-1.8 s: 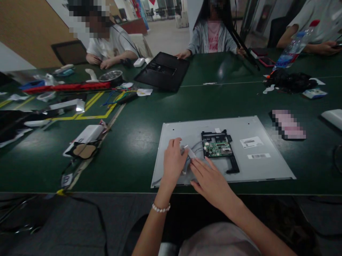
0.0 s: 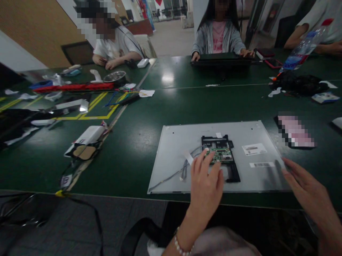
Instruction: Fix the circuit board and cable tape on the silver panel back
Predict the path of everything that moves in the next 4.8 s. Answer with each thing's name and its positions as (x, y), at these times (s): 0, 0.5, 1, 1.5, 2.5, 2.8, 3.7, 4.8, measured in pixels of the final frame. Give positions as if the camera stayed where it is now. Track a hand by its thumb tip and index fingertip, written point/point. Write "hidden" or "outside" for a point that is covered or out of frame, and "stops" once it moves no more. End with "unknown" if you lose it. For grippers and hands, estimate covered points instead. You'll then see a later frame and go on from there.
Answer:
silver display panel: (219, 157) (206, 155) (180, 152) (163, 149) (150, 148) stops
circuit board in black bracket: (218, 153) (218, 153) (218, 153) (218, 153) (218, 153) (148, 141) (147, 134) (199, 133)
left hand: (218, 171)/(222, 165) (267, 200)/(267, 181) (242, 189)/(242, 168) (216, 181)/(217, 162) (196, 174)/(192, 158) (164, 155)/(158, 142) (156, 139)/(153, 133) (117, 135)/(117, 137)
right hand: (285, 174)/(284, 160) (264, 172)/(262, 160) (232, 174)/(228, 160) (205, 178)/(202, 162) (199, 163)/(191, 152) stops

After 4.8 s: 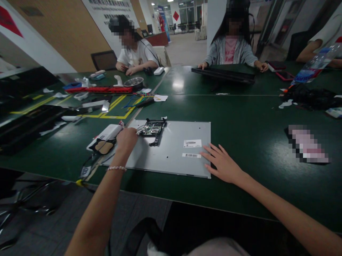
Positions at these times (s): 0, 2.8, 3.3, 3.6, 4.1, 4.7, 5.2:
silver display panel: (162, 148) (209, 158) (228, 158) (232, 158) stops
circuit board in black bracket: (152, 129) (152, 129) (152, 129) (152, 129) (211, 138) (218, 144) (220, 144)
left hand: (134, 133)/(134, 135) (158, 132)/(162, 129) (180, 134)/(181, 129) (194, 140)/(189, 126) (207, 146)/(207, 122) (212, 155)/(213, 126) (211, 154)/(214, 127)
right hand: (206, 166)/(200, 154) (287, 153)/(279, 144) unknown

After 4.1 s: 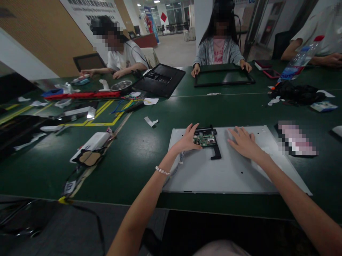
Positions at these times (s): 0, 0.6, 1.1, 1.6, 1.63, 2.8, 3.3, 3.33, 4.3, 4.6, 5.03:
circuit board in black bracket: (205, 139) (213, 145) (214, 146) (218, 149) (219, 149) (220, 149) (220, 149) (220, 149) (217, 152) stops
left hand: (201, 149)/(199, 124) (206, 158)/(206, 128) (205, 157)/(207, 129) (205, 155)/(207, 132) (204, 153)/(206, 132) (153, 123)/(155, 125) (160, 123)/(156, 121) (161, 123)/(157, 121) (176, 134)/(174, 127) (160, 125)/(153, 122) (152, 126)/(154, 128)
right hand: (230, 140)/(230, 130) (229, 139)/(228, 132) (223, 149)/(220, 130) (226, 157)/(222, 132) (227, 157)/(223, 132) (228, 158)/(224, 132) (231, 156)/(227, 132) (232, 155)/(228, 131) (231, 148)/(229, 138) stops

